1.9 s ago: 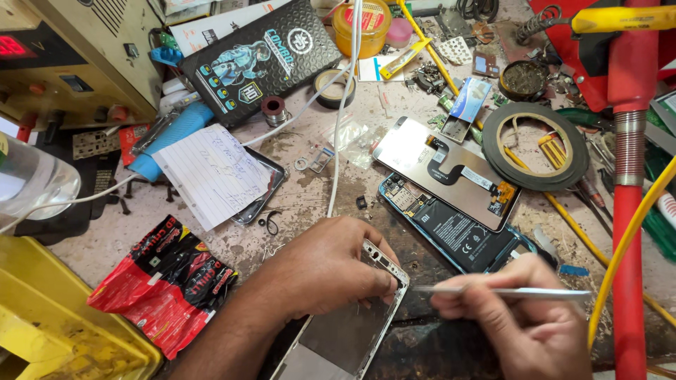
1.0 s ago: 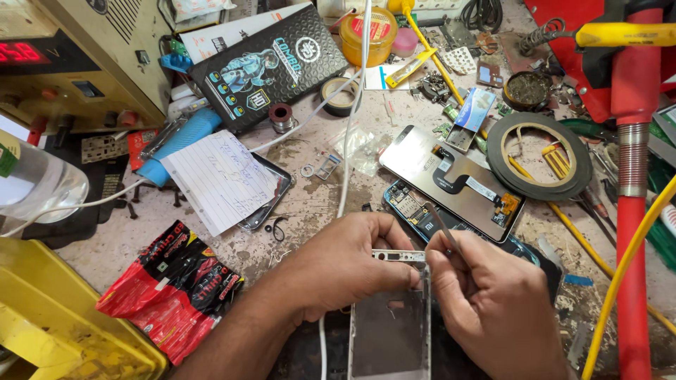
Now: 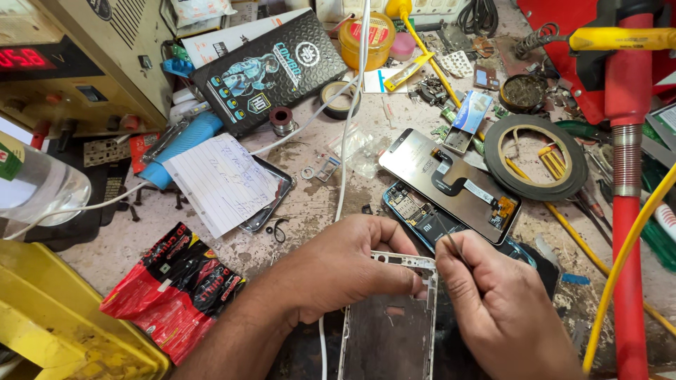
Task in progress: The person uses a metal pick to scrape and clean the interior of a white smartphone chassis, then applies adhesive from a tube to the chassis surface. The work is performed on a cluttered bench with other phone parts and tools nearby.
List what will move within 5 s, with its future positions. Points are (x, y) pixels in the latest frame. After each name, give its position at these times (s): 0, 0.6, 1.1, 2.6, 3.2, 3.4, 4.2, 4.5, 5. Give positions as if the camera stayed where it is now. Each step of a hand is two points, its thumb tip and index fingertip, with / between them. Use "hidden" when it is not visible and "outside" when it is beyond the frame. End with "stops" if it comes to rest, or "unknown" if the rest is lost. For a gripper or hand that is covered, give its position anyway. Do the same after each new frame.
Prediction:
white smartphone chassis: (389, 332) (374, 331) (355, 322) (353, 334) (358, 341) stops
thin metal pick: (461, 256) (472, 268) (482, 278) (473, 330) (478, 335) (458, 332) (474, 332) (491, 329) (464, 333)
left hand: (420, 287)/(416, 269) (419, 290)/(419, 269) (416, 293)/(422, 277) (411, 299)/(403, 297) (414, 307)/(404, 304) (407, 295)/(395, 298) (391, 282)/(388, 294) (390, 285)/(388, 294) (390, 280)/(383, 292)
right hand: (441, 254)/(441, 256) (441, 272)/(441, 272) (450, 276)/(450, 275) (432, 299)/(444, 308) (438, 306)/(453, 316) (435, 304)/(450, 316) (410, 292)/(417, 284) (440, 305)/(455, 313) (433, 303)/(448, 313)

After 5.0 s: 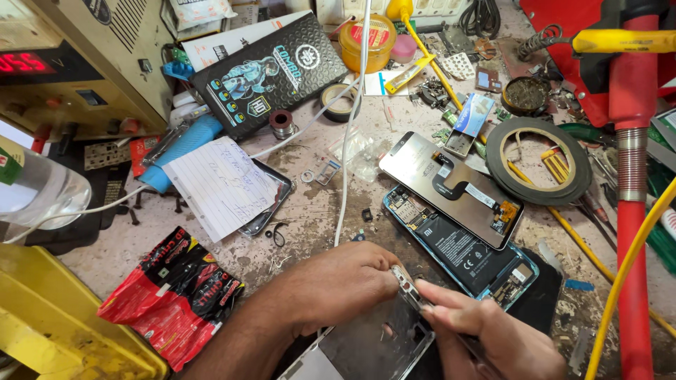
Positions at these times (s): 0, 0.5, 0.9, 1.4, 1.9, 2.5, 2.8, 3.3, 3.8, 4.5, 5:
white smartphone chassis: (359, 345) (357, 348) (359, 346) (356, 349) (348, 347) (354, 344) (360, 355) (344, 351) (348, 341) (390, 313) (385, 298)
thin metal pick: (468, 341) (476, 329) (462, 337) (456, 329) (487, 317) (542, 297) (506, 335) (535, 313) (562, 294) (557, 321) (540, 374)
left hand: (392, 286)/(385, 298) (392, 288)/(385, 298) (393, 286)/(386, 298) (393, 284)/(384, 294) (387, 302)/(386, 316) (407, 336)/(402, 290) (411, 366)/(406, 266) (403, 351)/(397, 282) (417, 278)/(413, 282) (362, 299)/(348, 242) (378, 243)/(353, 202)
right hand: (436, 310)/(451, 320) (423, 294)/(445, 304) (418, 295)/(441, 306) (418, 294)/(439, 303) (428, 298)/(443, 300) (486, 293)/(501, 289) (447, 316)/(459, 310) (490, 307)/(499, 298) (512, 286)/(520, 284) (485, 301)/(494, 296) (512, 367)/(483, 324)

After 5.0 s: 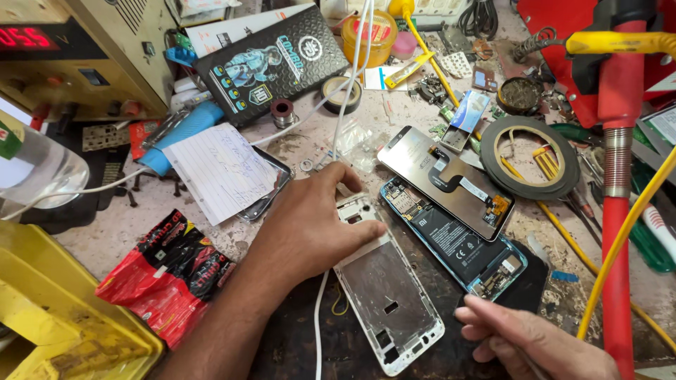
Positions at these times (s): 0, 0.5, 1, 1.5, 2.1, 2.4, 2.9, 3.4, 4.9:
thin metal pick: (524, 357) (516, 361) (508, 367) (492, 368) (495, 339) (483, 320) (521, 295) (502, 345) (462, 331)
left hand: (375, 229)/(351, 189) (379, 233)/(350, 194) (380, 233)/(350, 195) (385, 234)/(350, 202) (378, 238)/(350, 203) (378, 240)/(346, 204) (380, 244)/(346, 206) (380, 245)/(344, 212) (381, 247)/(339, 209)
right hand: (498, 350)/(472, 310) (480, 369)/(482, 346) (460, 332)/(467, 330) (453, 332)/(460, 331) (443, 302)/(443, 293) (429, 288)/(429, 278) (462, 283)/(465, 280) (474, 336)/(476, 323) (427, 302)/(437, 297)

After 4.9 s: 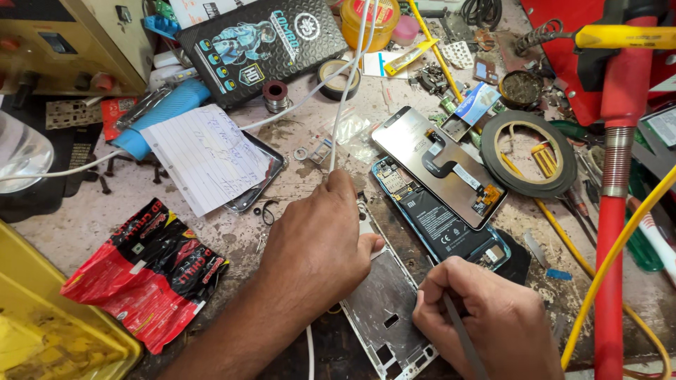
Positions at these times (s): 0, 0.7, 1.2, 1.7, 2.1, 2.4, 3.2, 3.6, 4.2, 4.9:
white smartphone chassis: (381, 290) (383, 290) (383, 300) stops
thin metal pick: (462, 332) (465, 347) (466, 353) (461, 349) (458, 345) (455, 340) (411, 286) (411, 286) (407, 283) (394, 266)
left hand: (380, 244)/(336, 203) (383, 243)/(337, 202) (374, 250)/(325, 209) (371, 250)/(322, 202) (370, 249)/(323, 204) (374, 250)/(321, 198) (375, 250)/(324, 201) (374, 249)/(321, 194) (371, 246)/(322, 196) (351, 251)/(327, 191)
right hand: (425, 301)/(435, 296) (540, 354)/(515, 333) (490, 379)/(472, 345) (487, 375)/(468, 338) (495, 375)/(464, 330) (502, 372)/(462, 328) (460, 321)/(416, 269) (456, 324)/(418, 271) (448, 315)/(414, 265) (430, 296)/(396, 247)

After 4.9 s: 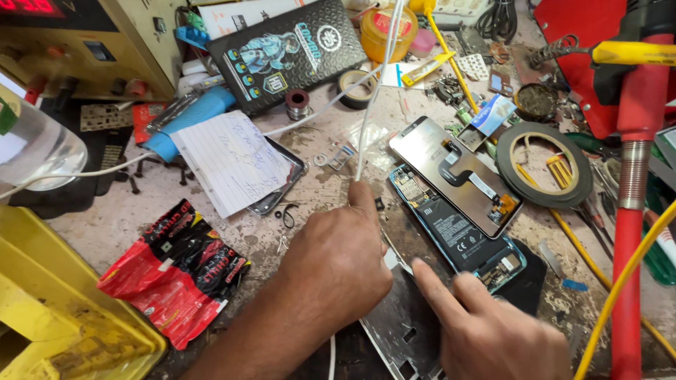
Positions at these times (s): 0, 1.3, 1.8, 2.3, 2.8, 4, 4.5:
thin metal pick: (412, 273) (393, 248) (450, 267) (518, 289) (503, 294) (495, 281) (485, 289)
left hand: (371, 257)/(347, 197) (377, 254)/(346, 215) (382, 253)/(350, 211) (390, 259)/(354, 213) (380, 256)/(357, 206) (374, 259)/(357, 220) (388, 259)/(362, 219)
right hand: (449, 305)/(414, 255) (433, 282)/(400, 236) (429, 249)/(413, 214) (488, 288)/(515, 273) (463, 295)/(471, 288) (455, 285)/(464, 278) (441, 277)/(454, 270)

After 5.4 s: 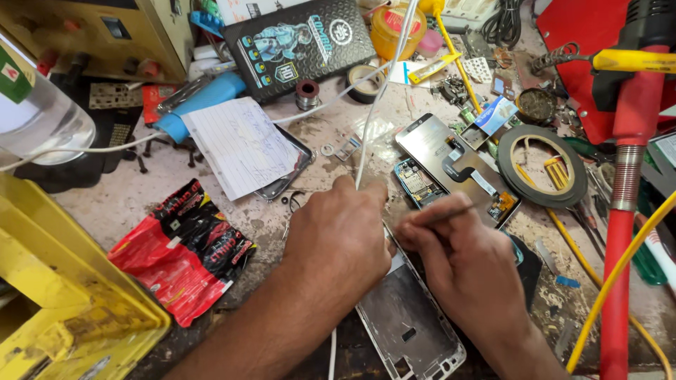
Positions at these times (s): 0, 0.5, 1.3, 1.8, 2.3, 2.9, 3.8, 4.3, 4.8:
white smartphone chassis: (400, 304) (400, 306) (402, 305) (400, 305) (398, 302) (399, 309) (352, 311) stops
thin metal pick: (440, 217) (435, 227) (488, 277) (498, 258) (411, 211) (506, 170) (536, 293) (519, 290) (466, 281)
left hand: (382, 243)/(369, 210) (377, 243)/(362, 210) (380, 246)/(360, 200) (389, 250)/(357, 203) (384, 230)/(371, 217) (427, 238)/(424, 219) (405, 289)/(391, 262) (400, 272)/(393, 261) (392, 269)/(386, 265)
right hand: (413, 225)/(425, 218) (416, 228)/(429, 220) (450, 280)/(457, 272) (464, 276)/(460, 261) (405, 247)/(408, 230) (457, 225)/(470, 229) (484, 278)/(469, 264) (460, 276)/(450, 257) (481, 316)/(479, 275)

